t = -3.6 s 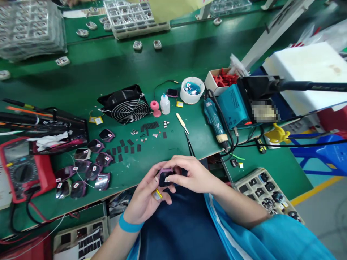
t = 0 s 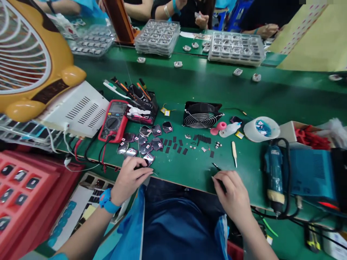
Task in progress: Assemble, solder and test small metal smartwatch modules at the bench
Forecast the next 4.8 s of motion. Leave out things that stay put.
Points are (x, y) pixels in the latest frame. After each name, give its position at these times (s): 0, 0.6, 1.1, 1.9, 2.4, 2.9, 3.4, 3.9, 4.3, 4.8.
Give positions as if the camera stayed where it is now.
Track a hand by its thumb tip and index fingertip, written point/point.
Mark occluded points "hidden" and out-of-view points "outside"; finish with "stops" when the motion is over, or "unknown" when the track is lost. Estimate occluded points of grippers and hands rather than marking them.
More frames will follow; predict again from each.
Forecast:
purple smartwatch module with battery: (149, 159) (149, 159) (178, 170) (195, 174) (197, 171) (194, 177) stops
black tweezers: (218, 168) (218, 168) (218, 168) (218, 168) (225, 190) (212, 200) (209, 204) stops
left hand: (150, 170)/(153, 171) (128, 166)/(124, 165) (178, 174)/(178, 168) (195, 178)/(197, 178) (195, 177)/(199, 174) (187, 169)/(191, 168) (188, 180)/(192, 179) stops
right hand: (215, 178)/(213, 181) (204, 178)/(202, 182) (198, 184)/(197, 179) (226, 174)/(227, 179) (216, 183)/(214, 182) (203, 188)/(200, 187) (198, 191)/(194, 189) stops

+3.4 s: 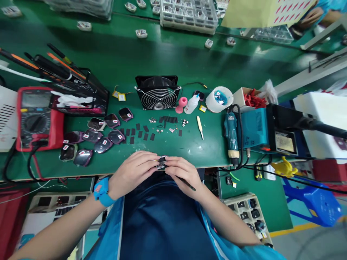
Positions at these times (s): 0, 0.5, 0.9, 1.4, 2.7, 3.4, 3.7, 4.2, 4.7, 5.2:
black tweezers: (183, 181) (183, 183) (185, 182) (185, 181) (186, 179) (192, 159) (185, 153) (176, 145) (195, 156) (182, 166)
left hand: (157, 167)/(161, 165) (157, 167)/(161, 165) (156, 167)/(162, 165) (156, 167)/(162, 165) (157, 168)/(161, 163) (157, 168)/(166, 162) (157, 167)/(165, 162) (149, 151)/(154, 151) (149, 163)/(161, 160) (151, 157)/(152, 157)
right hand: (168, 174)/(162, 174) (168, 175)/(162, 174) (169, 173)/(162, 172) (168, 175)/(162, 173) (168, 172)/(163, 169) (180, 158)/(179, 158) (176, 152)/(175, 152) (164, 145)/(160, 145) (180, 157)/(179, 157) (170, 165)/(166, 167)

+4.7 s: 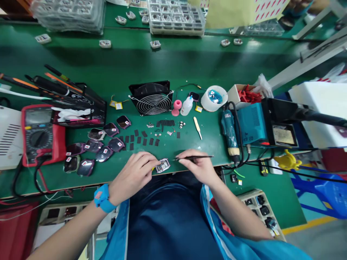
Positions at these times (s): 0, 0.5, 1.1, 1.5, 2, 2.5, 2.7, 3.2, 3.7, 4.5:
black tweezers: (194, 157) (182, 168) (181, 170) (179, 169) (194, 134) (182, 128) (179, 129) (190, 142) (186, 164) (185, 182)
left hand: (150, 168)/(161, 165) (151, 162)/(152, 162) (159, 175)/(164, 169) (159, 174)/(162, 171) (162, 168)/(161, 161) (164, 159)/(160, 155) (163, 147)/(163, 145) (159, 151)/(161, 150) (156, 163)/(156, 165) (159, 169)/(163, 169)
right hand: (179, 160)/(178, 159) (170, 169)/(166, 171) (167, 170)/(163, 171) (167, 168)/(162, 170) (184, 130)/(182, 132) (170, 125)/(168, 128) (169, 127)/(167, 129) (178, 138)/(176, 139) (171, 166)/(170, 164) (169, 176)/(161, 175)

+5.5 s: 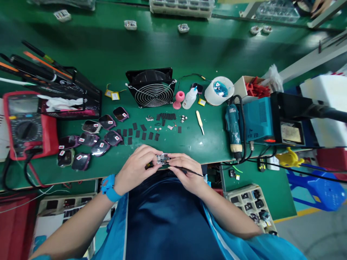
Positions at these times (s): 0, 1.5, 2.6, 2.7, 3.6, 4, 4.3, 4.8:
black tweezers: (186, 170) (188, 177) (188, 176) (189, 174) (194, 175) (189, 159) (188, 157) (187, 158)
left hand: (160, 163)/(155, 167) (159, 165)/(165, 161) (159, 166)/(165, 162) (158, 166)/(164, 164) (162, 164)/(166, 164) (161, 162)/(163, 161) (162, 162)/(167, 157) (162, 163)/(167, 161)
right hand: (169, 168)/(167, 168) (170, 171)/(164, 167) (171, 171)/(163, 169) (172, 169)/(165, 169) (177, 168)/(171, 168) (173, 161)/(172, 160) (173, 161)/(171, 161) (173, 160)/(170, 162)

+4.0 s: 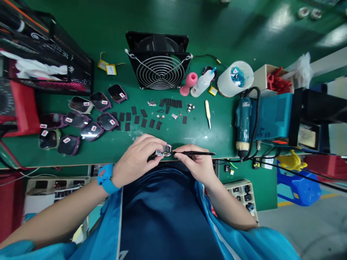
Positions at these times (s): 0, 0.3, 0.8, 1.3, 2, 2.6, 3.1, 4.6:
black tweezers: (194, 153) (192, 151) (192, 153) (193, 161) (192, 152) (192, 145) (192, 145) (192, 156)

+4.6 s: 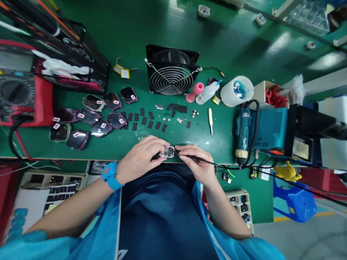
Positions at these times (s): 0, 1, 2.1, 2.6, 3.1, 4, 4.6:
purple smartwatch module with battery: (168, 152) (164, 154) (157, 152) (158, 152) (159, 152) (158, 152) (165, 154)
black tweezers: (195, 158) (215, 148) (207, 148) (209, 147) (209, 149) (204, 144) (204, 144)
left hand: (165, 155)/(163, 158) (155, 155)/(152, 154) (149, 157)/(146, 160) (151, 156)/(145, 160) (153, 157)/(144, 160) (148, 155)/(148, 156) (164, 159)/(165, 148)
right hand: (180, 157)/(178, 156) (203, 151)/(199, 144) (193, 149)/(194, 145) (193, 147)/(192, 145) (198, 149)/(193, 150) (158, 159)/(157, 155) (170, 162)/(169, 156)

